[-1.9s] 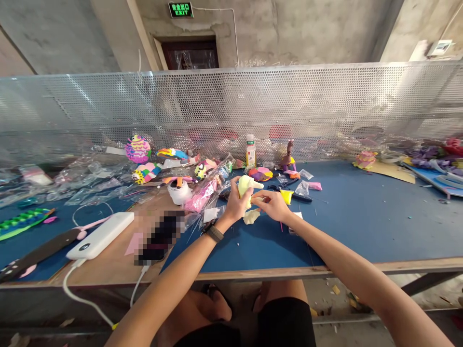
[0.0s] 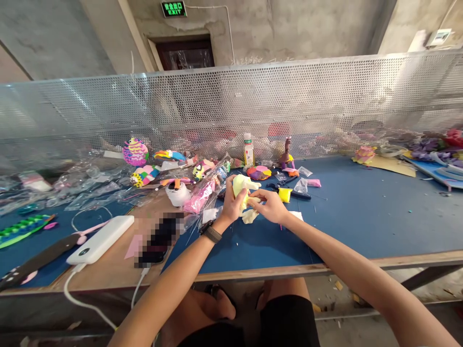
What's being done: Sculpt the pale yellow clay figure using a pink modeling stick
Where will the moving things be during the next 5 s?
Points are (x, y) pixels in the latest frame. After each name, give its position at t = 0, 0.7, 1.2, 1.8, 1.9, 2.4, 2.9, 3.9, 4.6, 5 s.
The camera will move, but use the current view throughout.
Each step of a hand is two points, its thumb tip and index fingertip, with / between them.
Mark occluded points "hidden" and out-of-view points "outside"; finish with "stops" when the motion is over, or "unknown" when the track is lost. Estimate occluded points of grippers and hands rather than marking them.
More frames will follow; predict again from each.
left hand: (246, 187)/(240, 180) (243, 186)/(238, 178) (244, 188)/(236, 178) (237, 183)/(232, 175) (237, 182)/(234, 176) (240, 183)/(235, 177) (241, 185)/(235, 176) (238, 183)/(236, 177) (237, 182)/(234, 179) (241, 183)/(236, 177)

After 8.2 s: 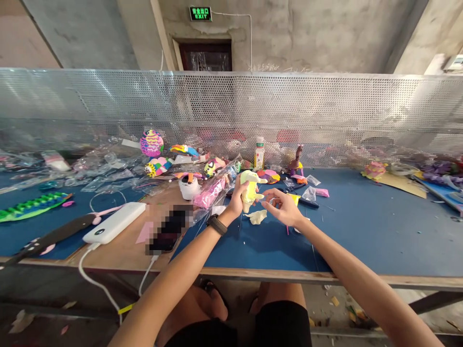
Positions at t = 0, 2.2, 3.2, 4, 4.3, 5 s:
right hand: (262, 202)/(262, 198) (264, 201)/(263, 197) (266, 197)/(264, 195) (266, 201)/(263, 194) (266, 201)/(263, 195) (268, 195)/(260, 195)

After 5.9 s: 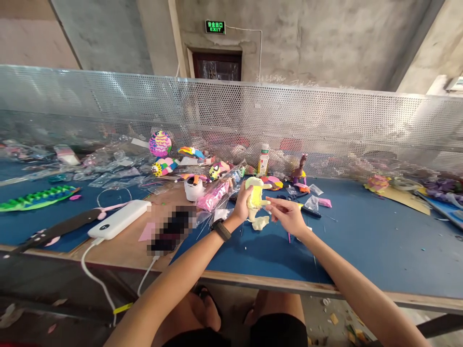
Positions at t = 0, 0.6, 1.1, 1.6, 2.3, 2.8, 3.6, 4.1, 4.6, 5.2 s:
pale yellow clay figure: (254, 196) (257, 198) (260, 203) (260, 202) (260, 203) (260, 204) (260, 205) (261, 205) (259, 202) (259, 200)
left hand: (253, 186)/(254, 186) (256, 187)/(262, 194) (260, 189)/(266, 200) (261, 189)/(266, 201) (262, 189)/(267, 204) (263, 189)/(266, 206) (262, 190)/(267, 205) (265, 192)/(269, 207) (257, 188)/(261, 194) (257, 190)/(259, 191)
right hand: (266, 207)/(263, 200) (269, 206)/(261, 205) (263, 213)/(262, 209) (266, 209)/(268, 207) (269, 206)/(268, 206) (273, 200)/(264, 206) (269, 205)/(257, 205) (270, 204)/(261, 206) (265, 204)/(261, 200) (265, 208)/(259, 206)

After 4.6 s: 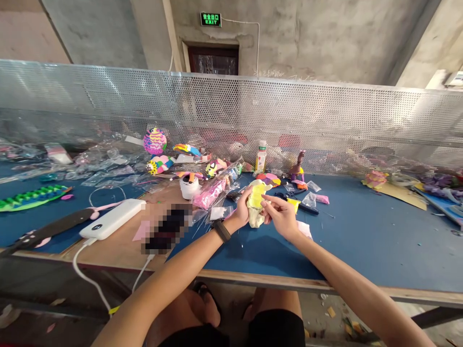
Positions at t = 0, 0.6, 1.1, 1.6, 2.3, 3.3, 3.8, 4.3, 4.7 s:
pale yellow clay figure: (256, 200) (256, 198) (257, 200) (257, 200) (254, 192) (256, 198) (248, 191) (258, 201) (256, 202)
left hand: (254, 185)/(258, 191) (254, 187)/(256, 188) (256, 188)/(258, 191) (256, 185)/(265, 196) (259, 193)/(249, 180) (254, 186)/(256, 187) (243, 178)/(254, 187) (255, 188)/(263, 200) (253, 189)/(261, 199)
right hand: (262, 202)/(258, 198) (262, 206)/(256, 204) (268, 200)/(263, 208) (266, 200)/(258, 202) (266, 198)/(263, 196) (264, 205)/(261, 203) (264, 212)/(264, 214) (258, 219)/(261, 222) (273, 200)/(275, 208)

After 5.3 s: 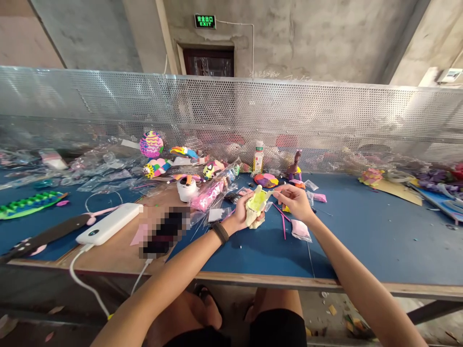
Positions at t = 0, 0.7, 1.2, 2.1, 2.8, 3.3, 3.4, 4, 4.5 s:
pale yellow clay figure: (257, 203) (257, 205) (256, 207) (255, 203) (255, 203) (246, 193) (245, 193) (247, 196) (248, 196)
thin modeling stick: (273, 192) (274, 194) (274, 196) (287, 189) (274, 192) (261, 209) (250, 219) hidden hidden
left hand: (255, 191)/(262, 204) (256, 191)/(266, 203) (259, 193)/(268, 207) (254, 189)/(263, 204) (253, 190)/(263, 201) (243, 181)/(253, 191) (241, 180)/(252, 189) (243, 181)/(254, 192) (247, 184)/(257, 192)
right hand: (274, 193)/(274, 194) (272, 196)/(267, 193) (275, 194)/(276, 208) (288, 183)/(290, 187) (273, 193)/(271, 195) (259, 209)/(260, 213) (256, 216)/(254, 218) (255, 223)/(248, 217) (261, 206)/(265, 211)

